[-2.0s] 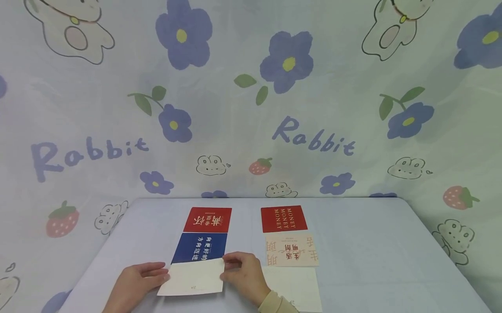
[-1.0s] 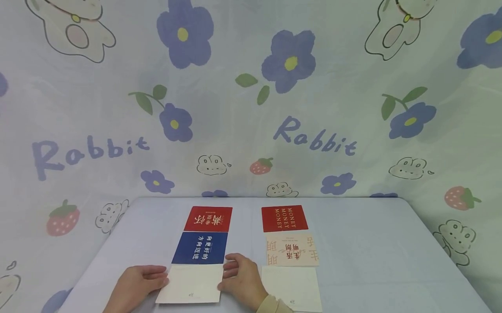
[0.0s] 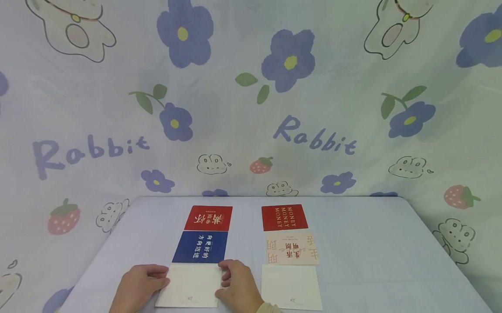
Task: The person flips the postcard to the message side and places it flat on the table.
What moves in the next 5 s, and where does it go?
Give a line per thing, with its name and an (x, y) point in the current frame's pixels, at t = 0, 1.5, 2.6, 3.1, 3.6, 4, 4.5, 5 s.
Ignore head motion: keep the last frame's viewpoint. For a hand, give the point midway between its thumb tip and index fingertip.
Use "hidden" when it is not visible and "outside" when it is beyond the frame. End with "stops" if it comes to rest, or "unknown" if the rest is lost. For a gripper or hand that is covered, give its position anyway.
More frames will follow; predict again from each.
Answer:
left hand: (158, 282) (158, 277) (182, 259) (203, 247) (227, 237) (238, 233) (249, 233) (257, 237)
right hand: (207, 283) (205, 281) (244, 241) (269, 237) (290, 230) (304, 228) (309, 230) (311, 235)

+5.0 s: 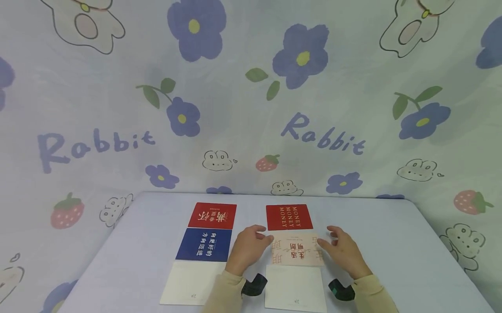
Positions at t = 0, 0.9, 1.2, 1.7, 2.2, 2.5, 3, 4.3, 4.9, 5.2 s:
cream postcard with red lettering and white back: (296, 248) (295, 248) (296, 248) (296, 248) (295, 244) (294, 242) (292, 240) (291, 235) stops

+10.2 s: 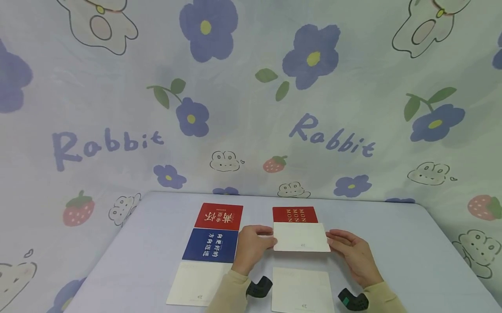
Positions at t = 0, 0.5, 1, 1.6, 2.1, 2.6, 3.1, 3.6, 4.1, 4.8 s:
cream postcard with red lettering and white back: (300, 237) (299, 241) (299, 245) (298, 247) (298, 247) (298, 249) stops
left hand: (267, 238) (265, 240) (266, 243) (267, 244) (267, 248) (266, 250) (265, 250) (266, 251) (263, 247) (249, 233)
right hand: (322, 236) (319, 241) (319, 244) (318, 247) (318, 248) (317, 249) (317, 252) (316, 252) (318, 249) (318, 245)

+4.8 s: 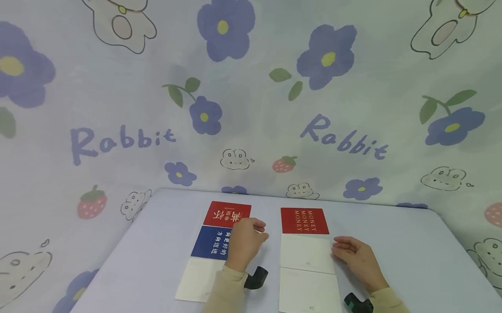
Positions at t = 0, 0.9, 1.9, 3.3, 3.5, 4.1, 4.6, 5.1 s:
left hand: (258, 233) (224, 219) (195, 217) (183, 232) stops
right hand: (327, 247) (281, 242) (243, 239) (231, 240) (231, 240) (230, 241) (230, 239) (232, 235)

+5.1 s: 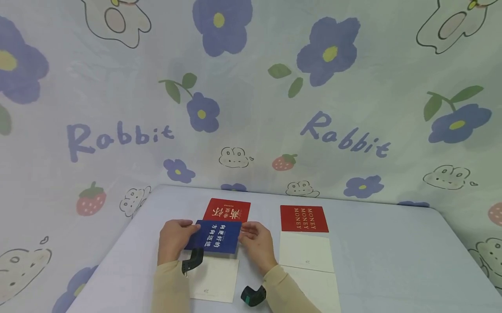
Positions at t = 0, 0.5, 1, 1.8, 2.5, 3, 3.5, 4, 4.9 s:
blue postcard with white lettering: (215, 237) (213, 236) (212, 236) (213, 235) (215, 229) (216, 228) stops
left hand: (184, 227) (181, 226) (180, 226) (179, 224) (179, 221) (179, 221) (180, 219) stops

